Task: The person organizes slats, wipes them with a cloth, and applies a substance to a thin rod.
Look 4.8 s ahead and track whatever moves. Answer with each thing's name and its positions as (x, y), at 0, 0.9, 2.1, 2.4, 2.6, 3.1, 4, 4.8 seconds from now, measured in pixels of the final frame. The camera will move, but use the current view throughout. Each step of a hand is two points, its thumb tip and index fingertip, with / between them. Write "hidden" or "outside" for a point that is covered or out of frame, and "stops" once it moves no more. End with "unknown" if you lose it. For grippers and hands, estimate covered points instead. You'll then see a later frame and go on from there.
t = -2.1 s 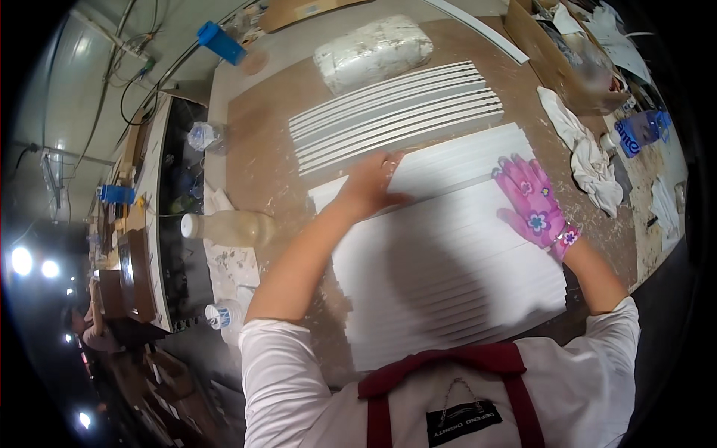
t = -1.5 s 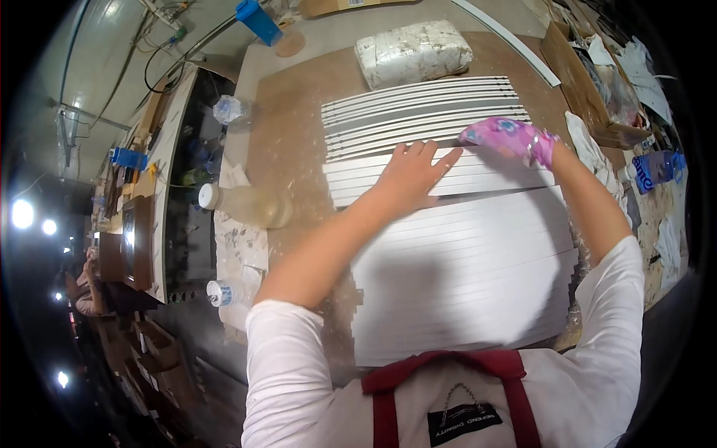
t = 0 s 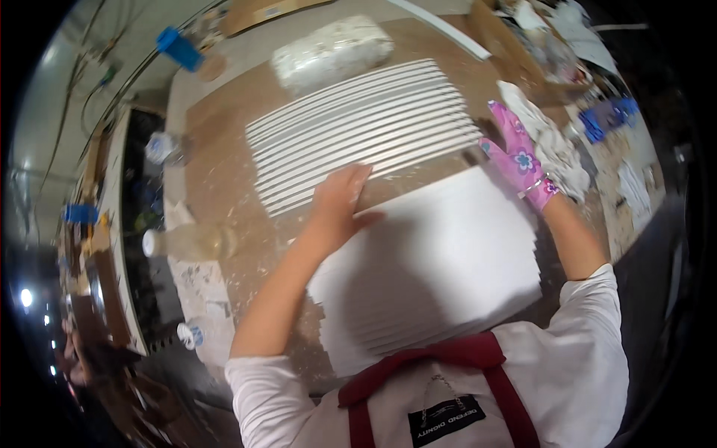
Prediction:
bunch of white slats: (414, 208) (429, 213) (404, 206) (383, 214) (371, 210) (384, 192) stops
bunch of white slats: (426, 252) (426, 252) (426, 252) (426, 252) (426, 252) (423, 248) (424, 238) (388, 234)
left hand: (377, 215)/(369, 166) (381, 252)/(378, 186) (360, 238)/(389, 192) (357, 238)/(372, 209) (346, 245)/(338, 204) (395, 287)/(392, 228) (383, 273)/(420, 237) (363, 270)/(359, 234)
right hand: (483, 143)/(493, 105) (501, 225)/(506, 192) (389, 185)/(378, 174) (381, 227)/(356, 192) (402, 228)/(367, 194) (518, 198)/(526, 164) (485, 237)/(456, 210) (416, 256)/(389, 230)

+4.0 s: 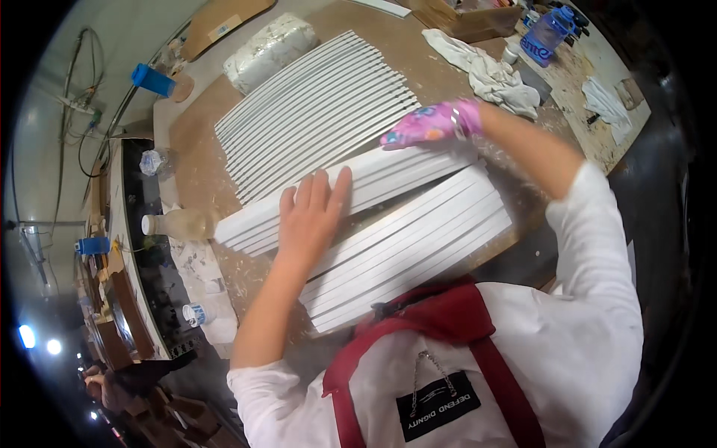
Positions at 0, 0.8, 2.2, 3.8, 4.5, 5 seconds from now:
bunch of white slats: (370, 183) (342, 188) (340, 181) stops
bunch of white slats: (398, 233) (398, 233) (406, 233) (370, 232) (349, 209) (354, 214)
left hand: (331, 217)/(343, 171) (323, 224)/(310, 190) (382, 278)/(361, 228) (361, 261)/(362, 226) (341, 250)/(323, 213) (376, 303)/(364, 262)
right hand: (406, 158)/(382, 146) (363, 199)/(327, 177) (465, 198)/(477, 155) (401, 212)/(386, 204) (386, 220)/(359, 191) (443, 191)/(436, 149)

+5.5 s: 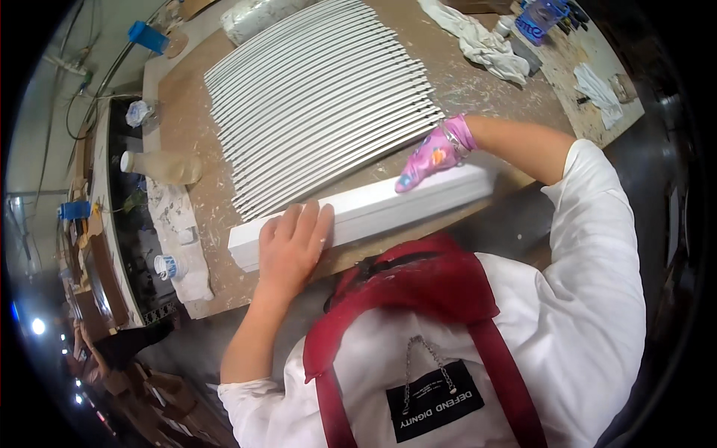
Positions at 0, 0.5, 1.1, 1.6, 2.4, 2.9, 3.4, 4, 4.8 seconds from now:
white cloth rag: (482, 45) (482, 45) (482, 45) (482, 45) (471, 69) (451, 144) (483, 130) (502, 124) (503, 124)
bunch of white slats: (364, 211) (373, 207) (379, 202) (379, 201) (378, 206) (373, 218) (378, 210) (371, 197) (370, 197)
left hand: (317, 246)/(326, 208) (324, 250)/(319, 207) (350, 241)/(341, 196) (392, 221)/(411, 196) (388, 220)/(374, 176) (392, 216)/(380, 176) (395, 218)/(381, 176) (398, 198)/(388, 165) (407, 195)/(396, 163)
right hand: (405, 190)/(402, 187) (411, 166)/(392, 163) (486, 86)/(488, 63) (544, 113)/(549, 99) (492, 85)/(486, 67) (426, 204)/(416, 183) (470, 167)/(472, 156) (450, 148)/(465, 127) (449, 149)/(465, 127)

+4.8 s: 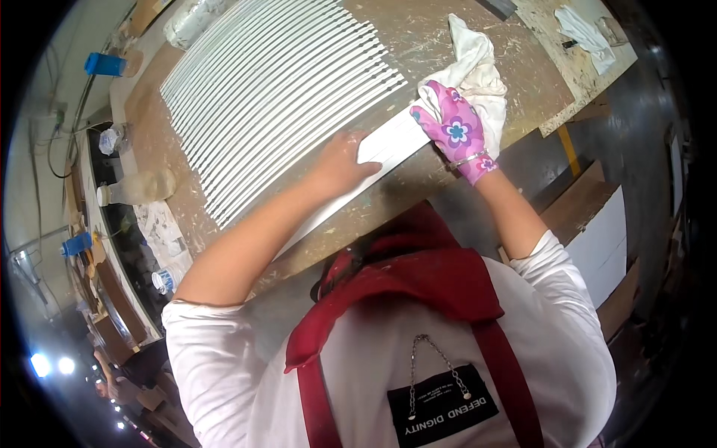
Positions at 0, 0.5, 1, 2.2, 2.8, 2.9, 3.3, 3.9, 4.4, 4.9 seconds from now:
white cloth rag: (475, 76) (476, 80) (475, 76) (443, 94) (448, 97) (445, 79) (456, 86) (452, 86) (420, 123) (502, 78)
left hand: (377, 170)/(362, 136) (371, 173)/(360, 136) (377, 155)/(361, 127) (334, 218)/(310, 181) (348, 193)/(331, 158) (360, 178)/(348, 145) (376, 169)/(366, 133) (385, 162)/(371, 130) (317, 232)/(287, 191) (314, 230)/(290, 196)
right hand: (416, 112)/(432, 85) (413, 112)/(431, 87) (416, 108)/(428, 86) (466, 85)/(456, 75) (447, 98)/(445, 75) (429, 109)/(430, 84) (425, 112)/(429, 86) (425, 110)/(430, 84) (385, 166)/(376, 151) (495, 26)/(498, 6)

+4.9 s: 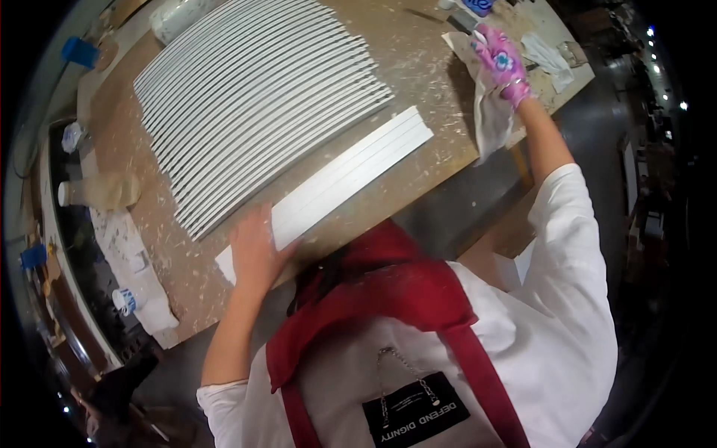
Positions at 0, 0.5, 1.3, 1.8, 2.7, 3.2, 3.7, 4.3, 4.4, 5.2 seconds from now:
bunch of white slats: (325, 188) (320, 197) (313, 203) (314, 202) (317, 197) (317, 199) stops
left hand: (292, 241)/(270, 204) (202, 253)/(217, 267) (279, 225)/(274, 208) (280, 228)/(275, 209) (294, 221)/(285, 194) (302, 197)/(295, 193) (301, 197)/(295, 193) (270, 275)/(252, 237) (256, 284)/(223, 252) (264, 254)/(243, 234)
right hand: (476, 52)/(481, 34) (439, 107)/(425, 104) (397, 128)/(397, 105) stops

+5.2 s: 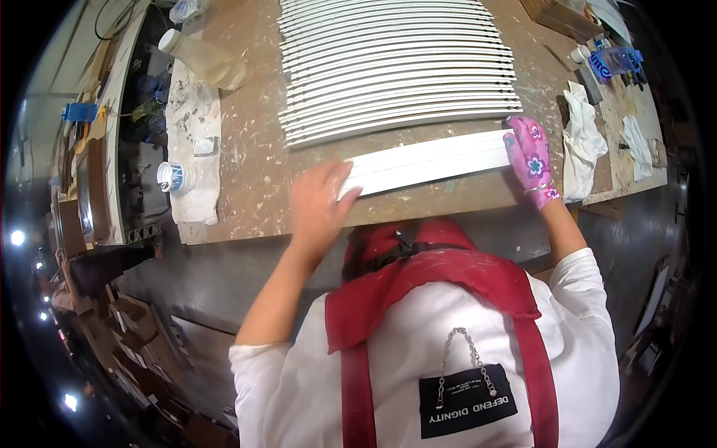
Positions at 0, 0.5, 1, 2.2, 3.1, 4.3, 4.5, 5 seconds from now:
bunch of white slats: (417, 164) (410, 165) (408, 183) (407, 168) (411, 169) (415, 154) stops
left hand: (352, 190)/(341, 163) (308, 192)/(296, 161) (301, 194)/(292, 168) (272, 136)/(285, 124) (263, 63)/(276, 57) outside outside outside
right hand: (509, 136)/(512, 120) (506, 156)/(513, 122) (523, 174)/(512, 137) (529, 112)/(521, 95) (508, 56)/(509, 52) outside stops

